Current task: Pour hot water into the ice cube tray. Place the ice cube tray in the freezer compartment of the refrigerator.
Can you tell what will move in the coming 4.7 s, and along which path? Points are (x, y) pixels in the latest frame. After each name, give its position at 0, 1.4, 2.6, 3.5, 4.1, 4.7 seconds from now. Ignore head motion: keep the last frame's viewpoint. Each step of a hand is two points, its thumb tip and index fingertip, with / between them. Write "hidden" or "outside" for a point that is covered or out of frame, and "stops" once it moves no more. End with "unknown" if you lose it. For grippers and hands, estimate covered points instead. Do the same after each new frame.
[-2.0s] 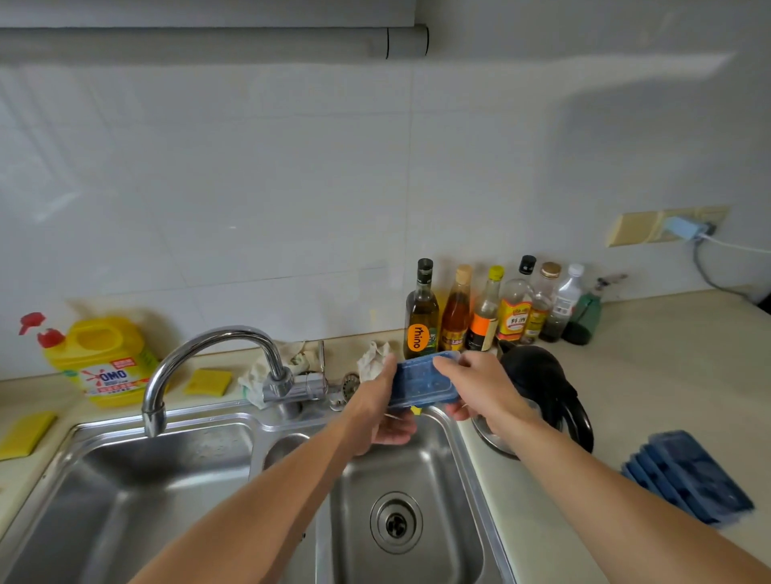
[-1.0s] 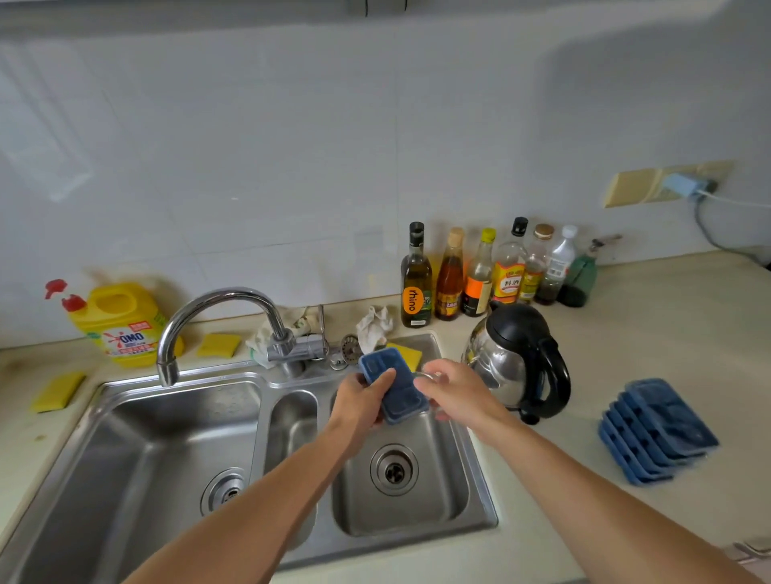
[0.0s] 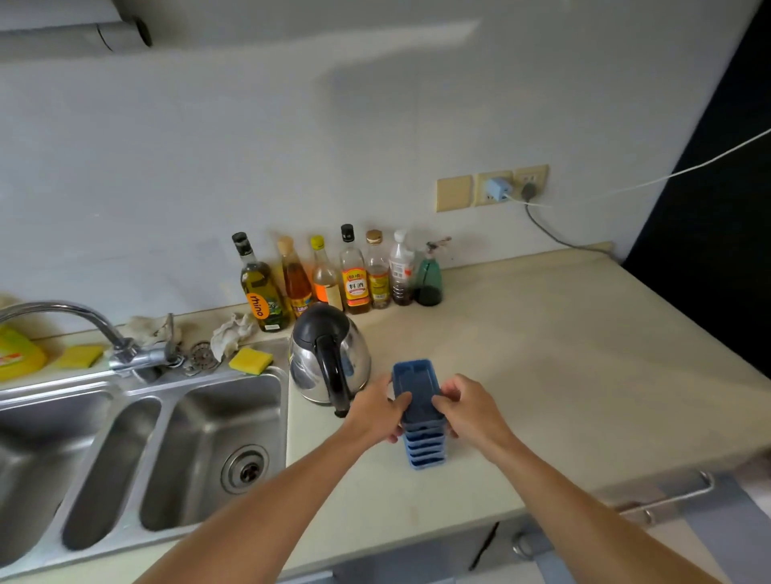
blue lidded ice cube tray: (417, 391) (602, 356) (763, 320) stops
blue lidded ice cube tray: (422, 426) (596, 392) (750, 352) (751, 336) stops
blue lidded ice cube tray: (423, 437) (590, 407) (740, 365) (745, 352) stops
blue lidded ice cube tray: (424, 446) (584, 419) (730, 376) (736, 364) stops
blue lidded ice cube tray: (425, 454) (579, 430) (722, 387) (728, 375) stops
blue lidded ice cube tray: (426, 462) (574, 441) (712, 398) (720, 386) stops
left hand: (407, 391)/(400, 377) (565, 360)/(579, 389) (708, 344)/(724, 352) outside outside outside
right hand: (436, 398)/(441, 400) (612, 369)/(582, 392) outside/(743, 361) outside outside outside

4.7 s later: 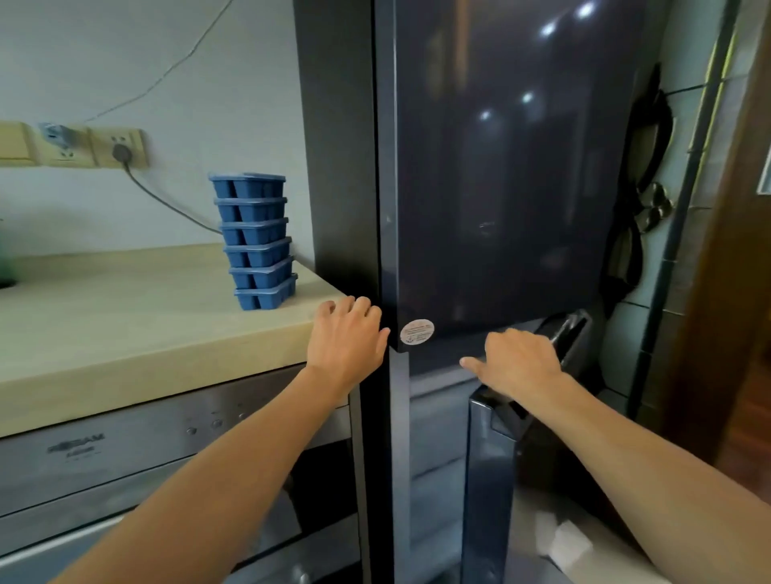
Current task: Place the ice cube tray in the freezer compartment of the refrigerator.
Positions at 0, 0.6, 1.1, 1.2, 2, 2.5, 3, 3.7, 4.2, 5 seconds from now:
blue lidded ice cube tray: (248, 185) (248, 185) (248, 185) (248, 185) (248, 185) (248, 185) (246, 189) (290, 176) (354, 206) (508, 321)
blue lidded ice cube tray: (252, 210) (252, 210) (252, 210) (252, 210) (252, 210) (252, 210) (252, 210) (252, 210) (265, 204) (461, 321)
dark freezer door with white lining: (530, 464) (636, 500) (705, 477) (708, 474) (675, 462) stops
shallow white freezer drawer: hidden (479, 357) (479, 357) (476, 362) (496, 379) (475, 398) stops
left hand: (385, 324)/(371, 318) (499, 388)/(485, 376) (489, 386)/(474, 355) (486, 388)/(469, 356) (529, 410)/(526, 390) (437, 330)/(433, 327) (192, 268)/(166, 252) (249, 216)/(205, 183) (269, 193)/(259, 202) (474, 319)/(462, 315)
right hand: (459, 351)/(498, 361) (544, 361)/(567, 343) (584, 356)/(604, 321) (590, 359)/(608, 321) (588, 360)/(603, 325) (459, 298)/(473, 286) (209, 178)/(242, 154) (274, 172)/(289, 177) (352, 204)/(354, 192) (526, 320)/(527, 322)

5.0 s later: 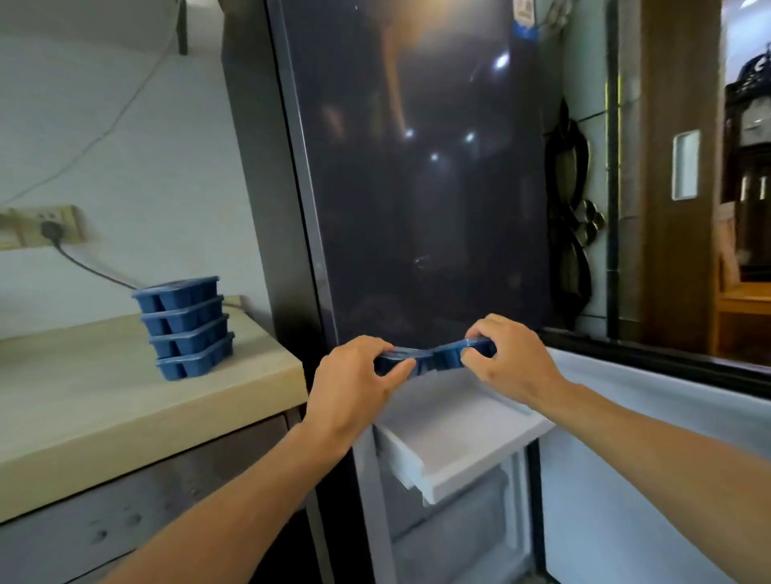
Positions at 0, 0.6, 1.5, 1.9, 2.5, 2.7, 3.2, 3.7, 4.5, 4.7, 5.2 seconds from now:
blue lidded ice cube tray: (461, 353) (493, 396) (477, 381) (472, 385) stops
blue lidded ice cube tray: (404, 361) (457, 407) (454, 393) stops
blue lidded ice cube tray: (177, 294) (177, 294) (177, 294) (177, 294) (177, 294) (177, 294) (174, 297) (222, 279) (344, 317) (402, 348) (478, 418)
blue lidded ice cube tray: (183, 318) (183, 318) (183, 318) (183, 318) (183, 318) (183, 318) (183, 318) (183, 318) (270, 306) (336, 337) (433, 417)
left hand: (410, 359)/(399, 355) (471, 402)/(457, 409) (462, 410)/(456, 391) (465, 412)/(454, 389) (365, 400)/(365, 394) (255, 367)/(257, 374) (53, 363)/(58, 367) (183, 323)/(155, 290) (278, 312)/(263, 298) (344, 343)/(328, 327) (449, 421)/(430, 416)
right hand: (466, 351)/(469, 353) (494, 399)/(498, 392) (497, 397)/(486, 395) (502, 399)/(491, 398) (385, 361)/(416, 375) (254, 311)/(291, 331) (123, 301)/(168, 290) (193, 287)/(216, 277) (341, 319)/(339, 306) (403, 352)/(398, 335) (478, 423)/(485, 410)

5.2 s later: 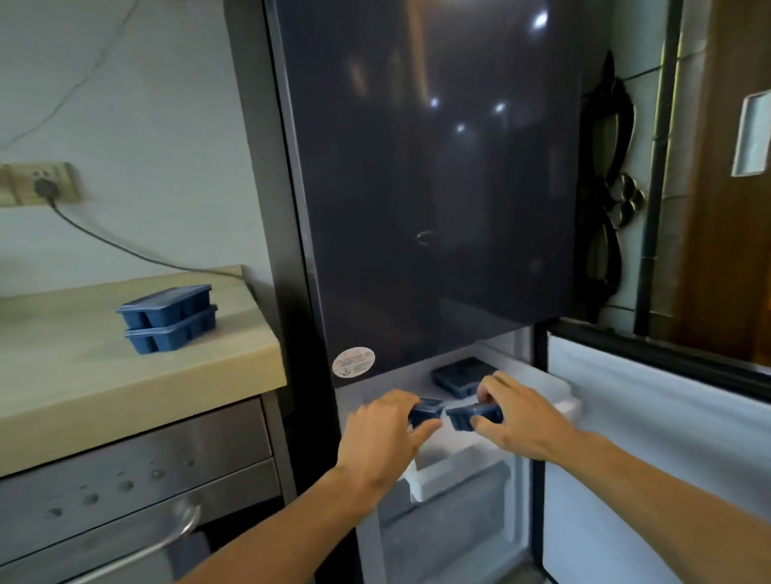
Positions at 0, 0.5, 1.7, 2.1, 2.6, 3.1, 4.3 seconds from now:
blue lidded ice cube tray: (475, 414) (449, 404) (430, 387) stops
blue lidded ice cube tray: (422, 412) (408, 409) (406, 397) stops
blue lidded ice cube tray: (166, 306) (166, 306) (166, 306) (166, 306) (157, 306) (182, 294) (409, 329)
blue lidded ice cube tray: (172, 332) (172, 332) (172, 332) (172, 332) (172, 332) (172, 332) (324, 325)
left hand: (439, 417)/(420, 409) (428, 401)/(412, 401) (414, 411)/(407, 403) (323, 408)/(320, 416) (47, 354)/(49, 372) (83, 324)/(74, 310) (334, 336)/(325, 309)
right hand: (474, 421)/(483, 406) (445, 408)/(461, 395) (440, 397)/(447, 405) (341, 365)/(377, 390) (101, 313)/(156, 289) (156, 300)/(181, 305) (421, 333)/(416, 317)

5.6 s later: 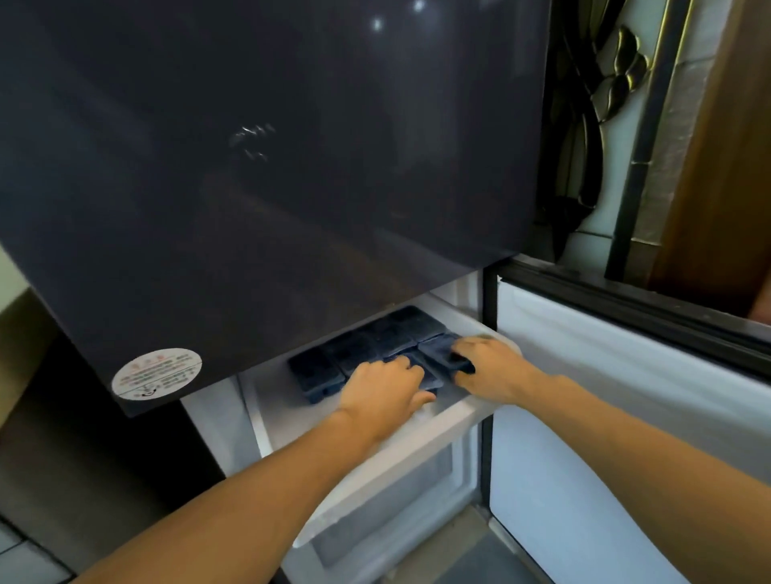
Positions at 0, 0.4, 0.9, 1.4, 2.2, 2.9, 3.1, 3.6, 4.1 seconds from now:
blue lidded ice cube tray: (449, 353) (456, 358) (411, 372) (411, 372) hidden hidden hidden hidden hidden
blue lidded ice cube tray: (413, 371) (421, 371) (397, 374) (397, 374) hidden hidden hidden hidden hidden
dark freezer door with white lining: (632, 434) (632, 434) (632, 434) (632, 434) (678, 501) (661, 538) (590, 576) outside (336, 528)
shallow white freezer drawer: (379, 409) (379, 409) (380, 412) (353, 381) (327, 368) (327, 368) (327, 368) (327, 368) hidden
left hand: (433, 389)/(410, 373) (426, 396)/(420, 403) (402, 405)/(410, 392) (354, 459)/(359, 435) (299, 442)/(302, 385) (243, 534)/(233, 452) (118, 515)/(111, 415) outside outside
right hand: (456, 373)/(455, 358) (474, 359)/(473, 363) (445, 430)/(452, 392) (418, 390)/(427, 372) (532, 328)/(561, 283) (550, 380)/(642, 335) (485, 396)/(564, 341) (299, 400)/(369, 420) (230, 459)/(261, 386)

